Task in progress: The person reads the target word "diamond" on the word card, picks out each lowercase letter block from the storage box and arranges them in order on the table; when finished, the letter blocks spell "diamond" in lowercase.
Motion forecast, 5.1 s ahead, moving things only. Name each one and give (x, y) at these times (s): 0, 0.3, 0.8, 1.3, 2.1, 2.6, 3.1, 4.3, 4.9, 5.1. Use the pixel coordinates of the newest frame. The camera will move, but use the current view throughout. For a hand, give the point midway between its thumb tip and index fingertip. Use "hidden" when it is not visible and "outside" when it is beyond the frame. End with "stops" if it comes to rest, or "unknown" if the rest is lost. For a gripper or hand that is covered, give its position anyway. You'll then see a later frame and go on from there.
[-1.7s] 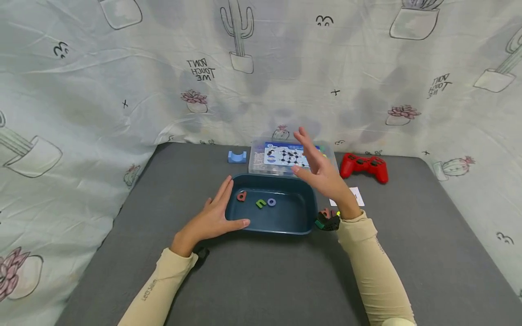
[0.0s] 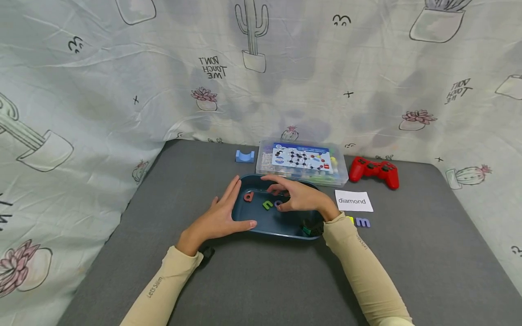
purple letter o block: (277, 204) (277, 204) (277, 204) (277, 204) (277, 205) (275, 203) hidden (293, 232) (290, 232) (288, 231)
right hand: (267, 192) (269, 195) (270, 197) (269, 198) (269, 201) (268, 198) (270, 197) (273, 210) stops

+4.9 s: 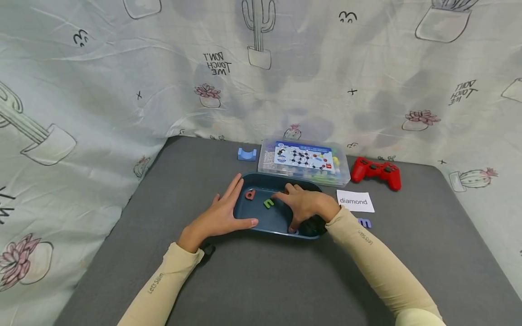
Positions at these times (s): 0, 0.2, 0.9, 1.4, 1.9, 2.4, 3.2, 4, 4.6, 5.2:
purple letter o block: (292, 231) (290, 230) (278, 220) (278, 218) (277, 216) (276, 215) (275, 212) (276, 195) (294, 185) (319, 188)
right hand: (276, 214) (275, 212) (269, 206) (268, 210) (268, 212) (271, 218) (271, 216) (271, 198) (289, 186) (315, 189)

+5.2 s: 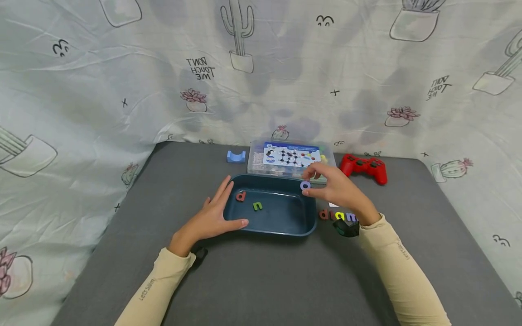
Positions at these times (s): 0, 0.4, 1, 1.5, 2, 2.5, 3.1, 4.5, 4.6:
purple letter o block: (305, 186) (326, 194) (348, 201) (363, 209) (367, 217) (365, 219) (364, 218) hidden hidden
right hand: (301, 187) (323, 195) (344, 204) (360, 209) (366, 219) (363, 220) (362, 219) (295, 155) (283, 155)

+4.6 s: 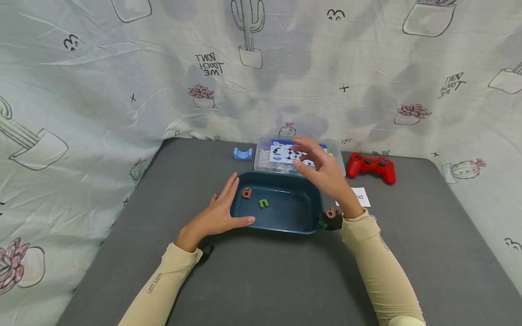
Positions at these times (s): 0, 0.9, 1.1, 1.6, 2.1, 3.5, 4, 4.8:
right hand: (291, 152) (250, 193) (252, 196) (251, 199) (251, 201) (256, 204) (255, 199) (252, 205)

